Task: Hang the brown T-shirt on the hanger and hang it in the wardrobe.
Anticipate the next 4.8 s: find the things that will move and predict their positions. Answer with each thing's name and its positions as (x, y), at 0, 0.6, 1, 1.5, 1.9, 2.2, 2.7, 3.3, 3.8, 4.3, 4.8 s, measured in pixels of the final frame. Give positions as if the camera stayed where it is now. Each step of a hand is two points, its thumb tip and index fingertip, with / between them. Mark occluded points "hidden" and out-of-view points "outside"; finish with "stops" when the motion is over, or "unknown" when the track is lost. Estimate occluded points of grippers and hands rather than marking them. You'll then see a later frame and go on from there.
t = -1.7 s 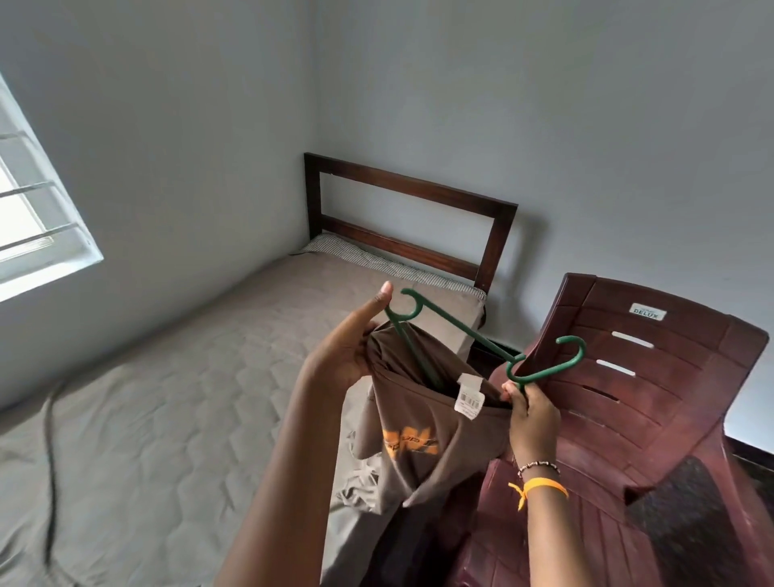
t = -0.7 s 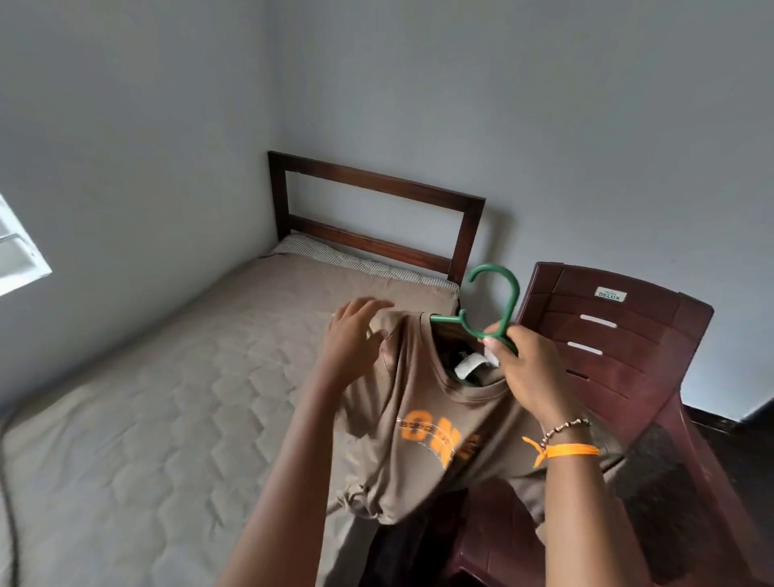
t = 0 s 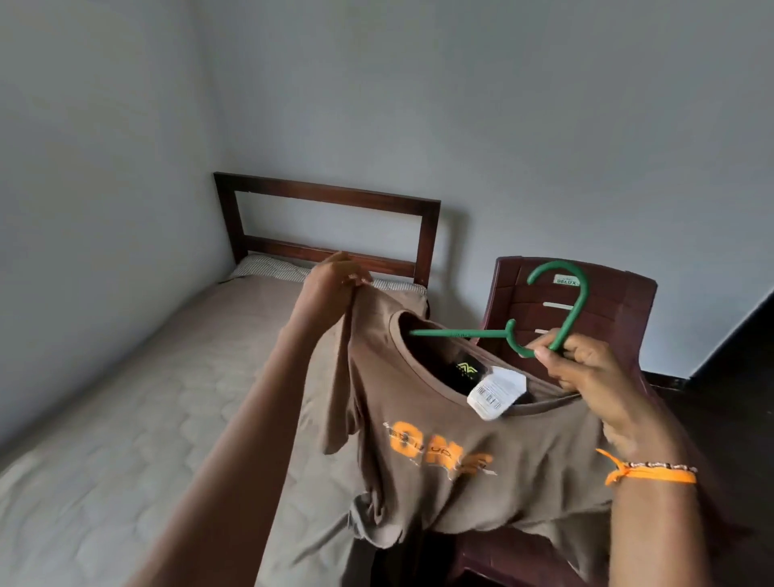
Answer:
brown T-shirt with orange print: (460, 454) (459, 441) (434, 435) (503, 538) hidden hidden hidden hidden hidden hidden hidden
green plastic hanger: (526, 345) (488, 332) (479, 322) (556, 369) outside hidden hidden hidden hidden hidden hidden
left hand: (348, 283)/(368, 276) (396, 307)/(401, 290) (446, 312)/(448, 321) (581, 391)/(581, 408) outside unknown
right hand: (533, 348)/(526, 350) (492, 343)/(483, 344) (480, 336)/(469, 329) (544, 419)/(569, 363) outside unknown

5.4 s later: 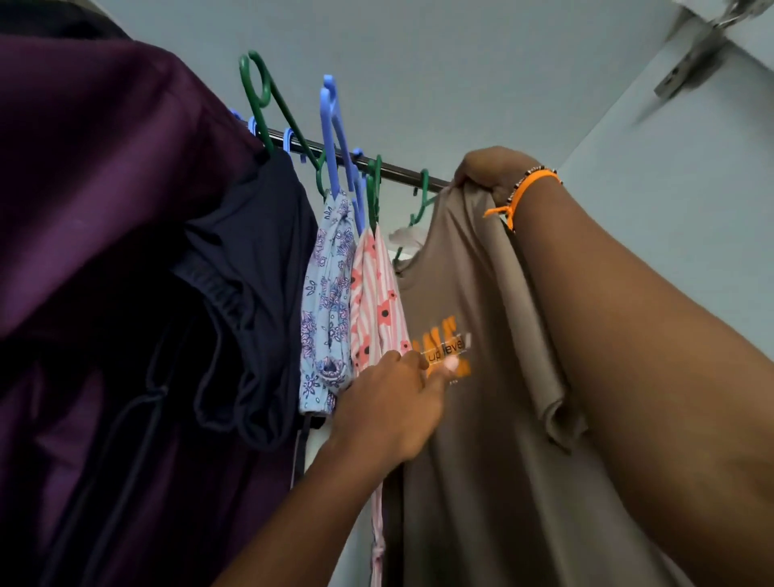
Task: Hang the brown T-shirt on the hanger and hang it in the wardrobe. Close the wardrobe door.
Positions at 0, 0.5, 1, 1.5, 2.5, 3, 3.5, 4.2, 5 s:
brown T-shirt with orange print: (490, 411) (468, 430) (398, 558) outside stops
green plastic hanger: (421, 211) (418, 181) (418, 181) (418, 181) hidden hidden hidden hidden hidden
left hand: (455, 354)/(433, 367) (486, 502)/(465, 444) outside unknown
right hand: (455, 178)/(456, 176) (448, 301)/(447, 284) outside unknown

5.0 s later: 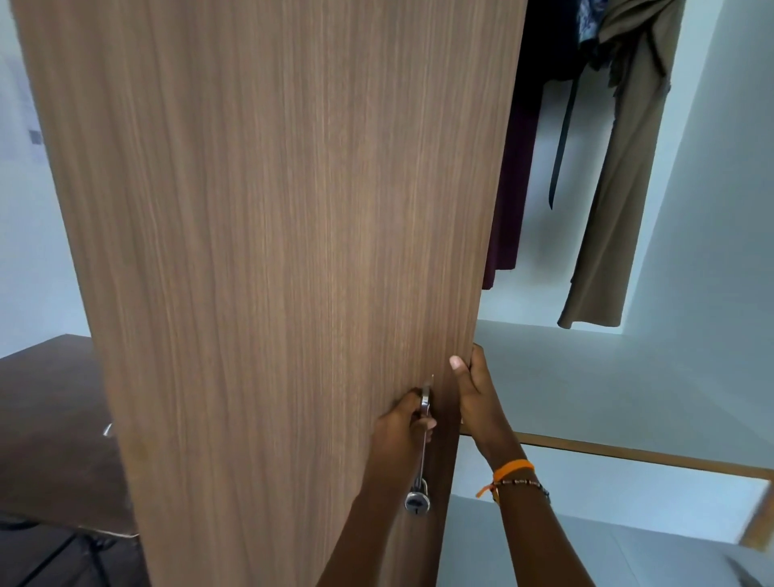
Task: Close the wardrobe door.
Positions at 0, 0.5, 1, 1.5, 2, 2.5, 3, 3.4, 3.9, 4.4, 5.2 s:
wooden wardrobe door with padlock on handle: (278, 290) (272, 291) (277, 370) stops
wooden wardrobe door with keyhole: outside outside outside outside outside outside outside (706, 435) (639, 396) (614, 389) (662, 402)
left hand: (426, 410)/(428, 400) (429, 420)/(422, 412) outside unknown
right hand: (455, 354)/(452, 341) (452, 357)/(452, 348) outside unknown

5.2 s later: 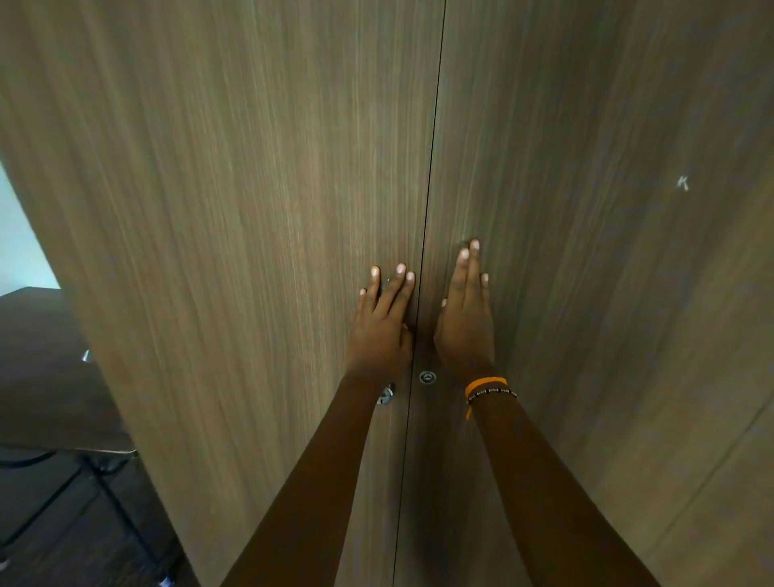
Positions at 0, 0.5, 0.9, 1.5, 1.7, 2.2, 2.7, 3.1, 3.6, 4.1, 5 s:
left hand: (400, 320)/(406, 273) (350, 300)/(337, 246) outside unknown
right hand: (452, 300)/(471, 249) (381, 287)/(402, 232) (85, 374)/(85, 293) unknown

